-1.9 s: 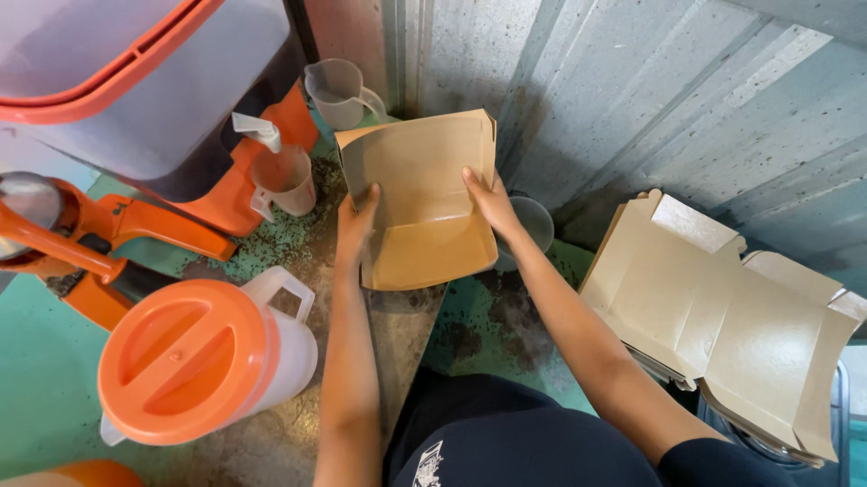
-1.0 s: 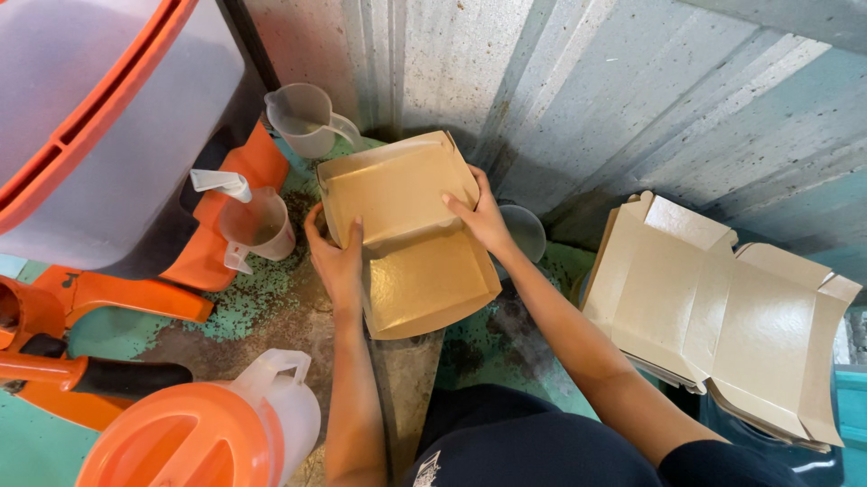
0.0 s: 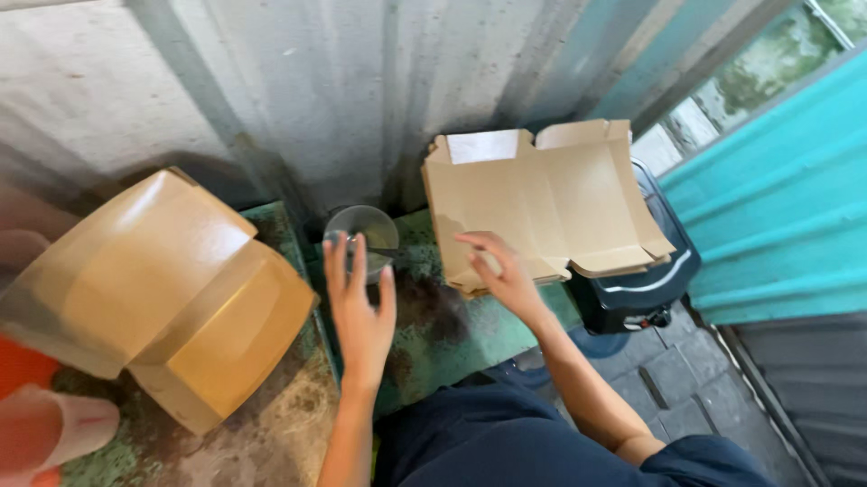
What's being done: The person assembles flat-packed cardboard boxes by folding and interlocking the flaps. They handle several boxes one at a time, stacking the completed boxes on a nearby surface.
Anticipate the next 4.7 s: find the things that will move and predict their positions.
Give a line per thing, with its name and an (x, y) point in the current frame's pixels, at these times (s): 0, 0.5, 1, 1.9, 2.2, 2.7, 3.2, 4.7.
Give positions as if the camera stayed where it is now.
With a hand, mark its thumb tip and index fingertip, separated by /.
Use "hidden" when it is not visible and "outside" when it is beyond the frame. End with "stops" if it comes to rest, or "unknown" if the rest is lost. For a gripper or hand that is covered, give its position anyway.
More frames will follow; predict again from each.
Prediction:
brown cardboard box blank with flaps: (545, 206) (545, 206) (557, 210) (536, 240) (526, 258) (508, 336) (436, 353) (447, 344)
left hand: (383, 271)/(357, 239) (474, 249)/(442, 229) (468, 242)/(452, 223) (406, 227)/(443, 215) (427, 245)/(415, 223) (456, 302)/(450, 283) (410, 322)/(383, 324) (440, 340)/(446, 341)
right hand: (471, 256)/(459, 236) (596, 269)/(592, 250) (563, 286)/(556, 266) (583, 317)/(569, 307) (554, 360)/(540, 347) (544, 309)/(549, 279) (481, 359)/(471, 341) (461, 335)/(465, 329)

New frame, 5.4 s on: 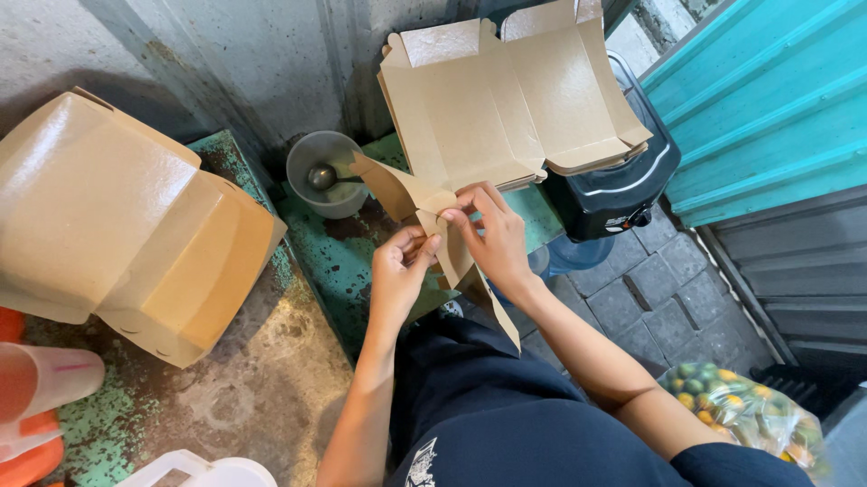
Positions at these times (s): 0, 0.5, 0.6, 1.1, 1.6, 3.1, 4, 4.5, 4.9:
brown cardboard box blank with flaps: (433, 233) (433, 234) (433, 231) (432, 231) (437, 239) (433, 257) (428, 258) stops
left hand: (437, 238)/(439, 232) (437, 238)/(427, 243) (438, 236)/(426, 241) (442, 235)/(429, 242) (430, 232)/(420, 231) (434, 253)/(429, 236) (447, 265)/(444, 252) (449, 267)/(444, 252) (451, 265)/(445, 245)
right hand: (444, 211)/(459, 205) (451, 211)/(455, 213) (451, 215)/(454, 215) (448, 216)/(448, 217) (444, 229)/(443, 223) (448, 242)/(454, 238) (451, 253)/(455, 246) (458, 249)/(460, 241) (452, 251)/(438, 222)

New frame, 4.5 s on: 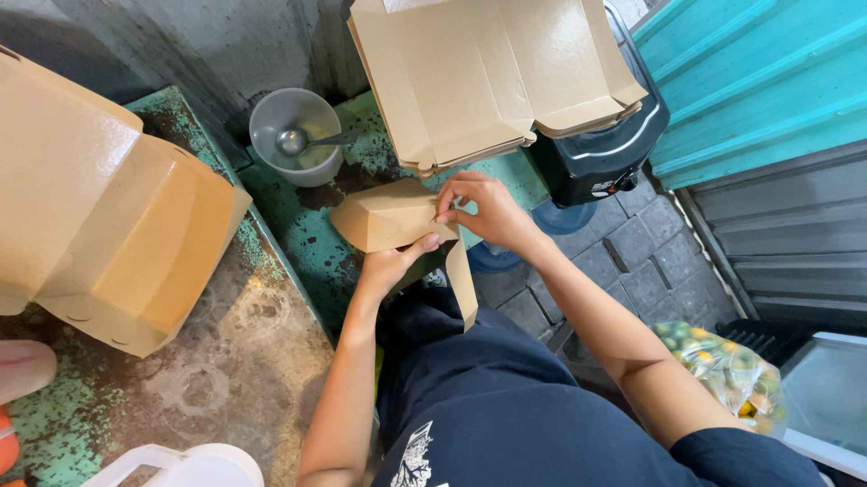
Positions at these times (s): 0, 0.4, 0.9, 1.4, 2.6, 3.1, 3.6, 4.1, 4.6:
brown cardboard box blank with flaps: (413, 230) (411, 233) (468, 244) (436, 239) (374, 231) (357, 228) (363, 234) stops
left hand: (434, 238)/(429, 222) (436, 235)/(429, 214) (441, 258)/(426, 216) (389, 222)/(369, 179) (388, 212)/(382, 170) (404, 215)/(401, 212) (402, 220)/(395, 217) (413, 228)/(402, 219) (415, 242)/(408, 224)
right hand: (443, 219)/(445, 211) (437, 222)/(422, 191) (526, 186)/(518, 168) (479, 207)/(474, 200) (424, 240)/(410, 200) (425, 241)/(417, 206) (439, 227)/(424, 207) (429, 235)/(423, 211) (423, 253)/(420, 238)

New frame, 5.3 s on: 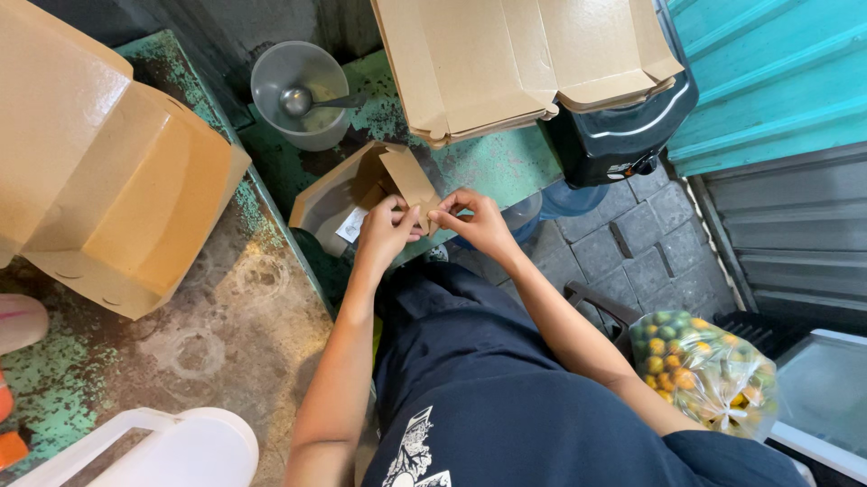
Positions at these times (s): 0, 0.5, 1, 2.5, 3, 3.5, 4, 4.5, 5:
brown cardboard box blank with flaps: (368, 196) (368, 200) (370, 199) (372, 198) (372, 189) (391, 197) (398, 191) (384, 203) (391, 197)
left hand: (419, 205)/(415, 209) (425, 211)/(420, 204) (426, 215)/(423, 202) (433, 212)/(430, 197) (406, 192)/(396, 184) (431, 212)/(423, 211) (434, 215)/(432, 220) (425, 216)/(415, 223) (432, 218)/(424, 219)
right hand: (431, 213)/(437, 212) (434, 205)/(440, 216) (434, 208)/(439, 215) (439, 213)/(441, 211) (428, 224)/(429, 229) (434, 189)/(427, 198) (442, 197)/(434, 207) (435, 219)/(442, 225) (438, 220)/(459, 232)

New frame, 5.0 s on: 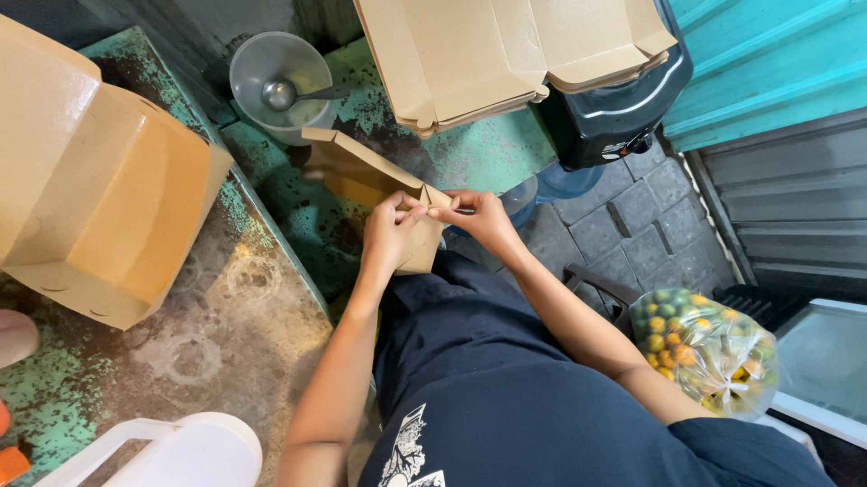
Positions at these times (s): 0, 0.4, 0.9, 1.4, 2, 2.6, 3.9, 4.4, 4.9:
brown cardboard box blank with flaps: (382, 189) (384, 194) (382, 192) (386, 197) (374, 195) (386, 194) (427, 199) (414, 202) (406, 200)
left hand: (425, 209)/(417, 210) (427, 208)/(421, 212) (423, 209)/(421, 201) (425, 206)/(428, 196) (430, 206)/(430, 198) (438, 201)/(437, 200) (364, 177)/(392, 164) (375, 177)/(383, 173) (390, 186)/(391, 180)
right hand: (431, 211)/(453, 222) (441, 195)/(436, 200) (438, 202)/(439, 209) (443, 209)/(448, 213) (434, 209)/(432, 203) (446, 209)/(449, 202) (455, 175)/(422, 141) (424, 195)/(410, 176) (420, 177)/(417, 166)

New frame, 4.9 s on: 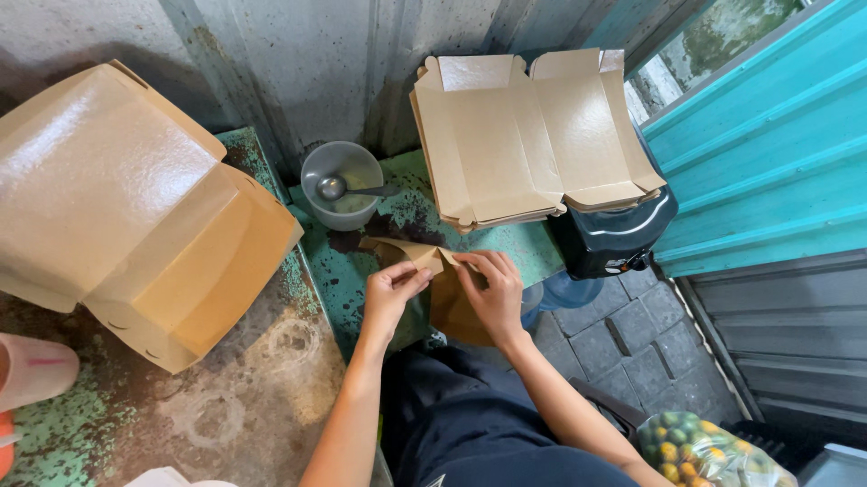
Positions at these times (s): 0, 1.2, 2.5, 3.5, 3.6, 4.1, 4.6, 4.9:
right hand: (461, 266)/(460, 256) (437, 257)/(435, 249) (443, 260)/(443, 252) (445, 262)/(444, 254) (445, 259)/(445, 253) (443, 258)/(444, 251) (449, 261)/(448, 252) (452, 262)/(449, 252)

